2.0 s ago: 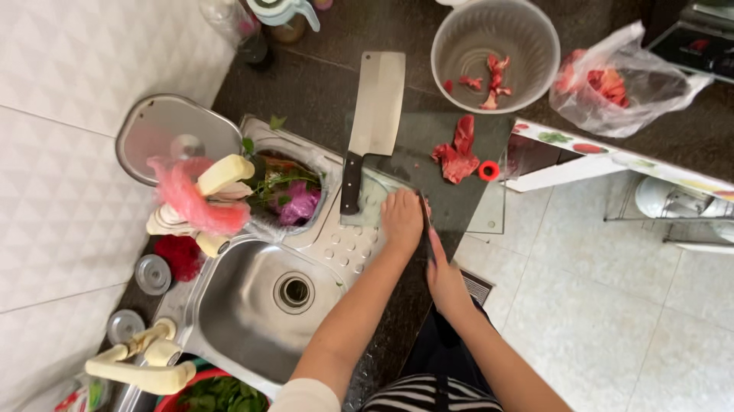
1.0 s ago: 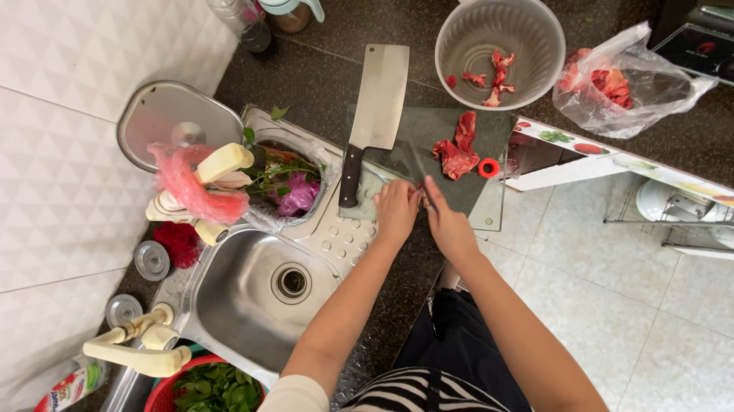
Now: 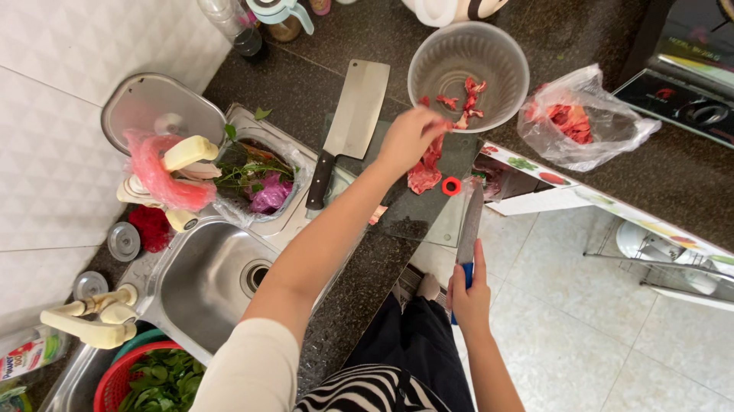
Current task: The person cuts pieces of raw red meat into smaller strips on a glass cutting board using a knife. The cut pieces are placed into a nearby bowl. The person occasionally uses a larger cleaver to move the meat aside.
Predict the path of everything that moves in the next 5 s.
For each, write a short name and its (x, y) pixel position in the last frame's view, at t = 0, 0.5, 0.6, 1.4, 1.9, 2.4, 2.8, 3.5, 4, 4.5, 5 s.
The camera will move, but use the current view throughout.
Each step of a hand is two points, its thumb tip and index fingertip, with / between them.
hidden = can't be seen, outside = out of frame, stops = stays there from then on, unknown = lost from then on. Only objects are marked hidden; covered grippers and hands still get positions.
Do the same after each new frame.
blue-handled kitchen knife: (467, 246) (475, 255) (466, 253) (429, 267) (386, 230) (384, 233) (375, 199) (378, 207) (376, 205) (370, 206) (383, 218)
small fatty chunk of raw meat: (376, 214) (376, 214) (376, 214) (371, 214) (369, 207) (362, 208) stops
thin strip of raw meat: (443, 124) (452, 104) stops
left hand: (443, 130)/(442, 129) (419, 110)/(422, 94) (394, 166)/(400, 157) (374, 211)/(371, 204) (378, 208)/(374, 197) (372, 209)/(370, 205) (375, 209)/(371, 208) stops
right hand: (457, 270)/(479, 242) (464, 278)/(488, 249) (456, 278)/(478, 249) (423, 290)/(439, 260) (385, 266)/(389, 234) (385, 260)/(388, 228) (380, 225)/(381, 193) (382, 235)/(384, 202) (380, 229)/(380, 195) (376, 224)/(375, 190) (382, 244)/(389, 211)

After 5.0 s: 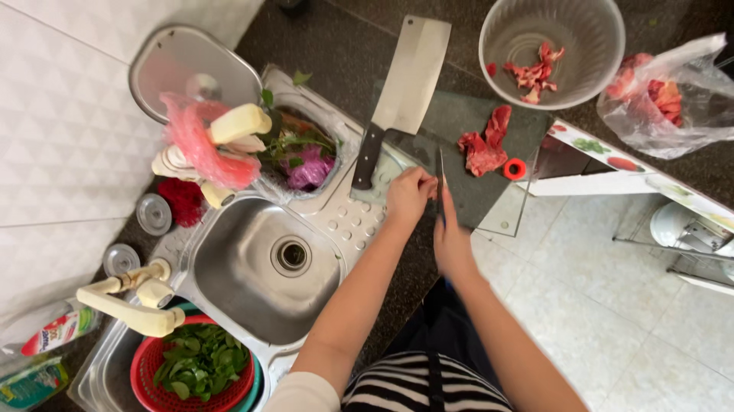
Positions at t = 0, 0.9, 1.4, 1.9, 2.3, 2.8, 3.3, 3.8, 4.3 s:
blue-handled kitchen knife: (442, 195) (438, 181) (441, 201) (456, 198) (460, 196) (457, 184) (456, 176) (454, 199) (474, 225)
small fatty chunk of raw meat: (430, 188) (429, 178) (427, 176) (440, 170) (450, 169) (456, 169) (446, 170) (444, 170) (452, 173)
left hand: (433, 178)/(426, 179) (427, 174)/(422, 176) (420, 172)/(416, 172) (437, 179)/(435, 160) (446, 178)/(451, 167) (450, 181)/(455, 171) (445, 179)/(447, 173) stops
right hand: (439, 223)/(449, 188) (434, 196)/(447, 160) (434, 218)/(451, 186) (454, 211)/(464, 182) (454, 216)/(467, 184) (454, 210)/(467, 177) (457, 202)/(466, 166) (449, 219)/(468, 181) (468, 245)/(483, 213)

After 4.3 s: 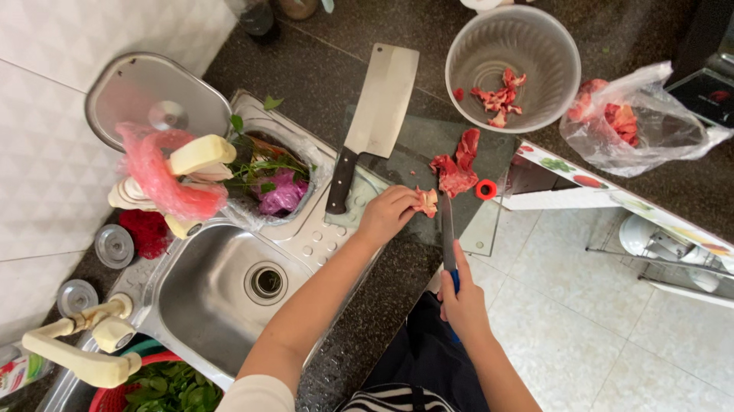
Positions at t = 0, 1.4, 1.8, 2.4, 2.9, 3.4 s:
blue-handled kitchen knife: (448, 254) (449, 246) (460, 243) (433, 209) (431, 212) (463, 220)
large black-handled cleaver: (378, 118) (378, 115) (379, 131) (391, 186) (396, 191) (379, 220)
left hand: (418, 209)/(418, 202) (357, 181)/(335, 159) (355, 192)/(339, 182) (384, 268)/(380, 268) (393, 275)/(388, 274) (391, 278)/(389, 278)
right hand: (443, 275)/(457, 242) (443, 274)/(459, 240) (460, 269)/(469, 235) (449, 228)/(439, 188) (448, 230)/(434, 187) (482, 239)/(474, 207)

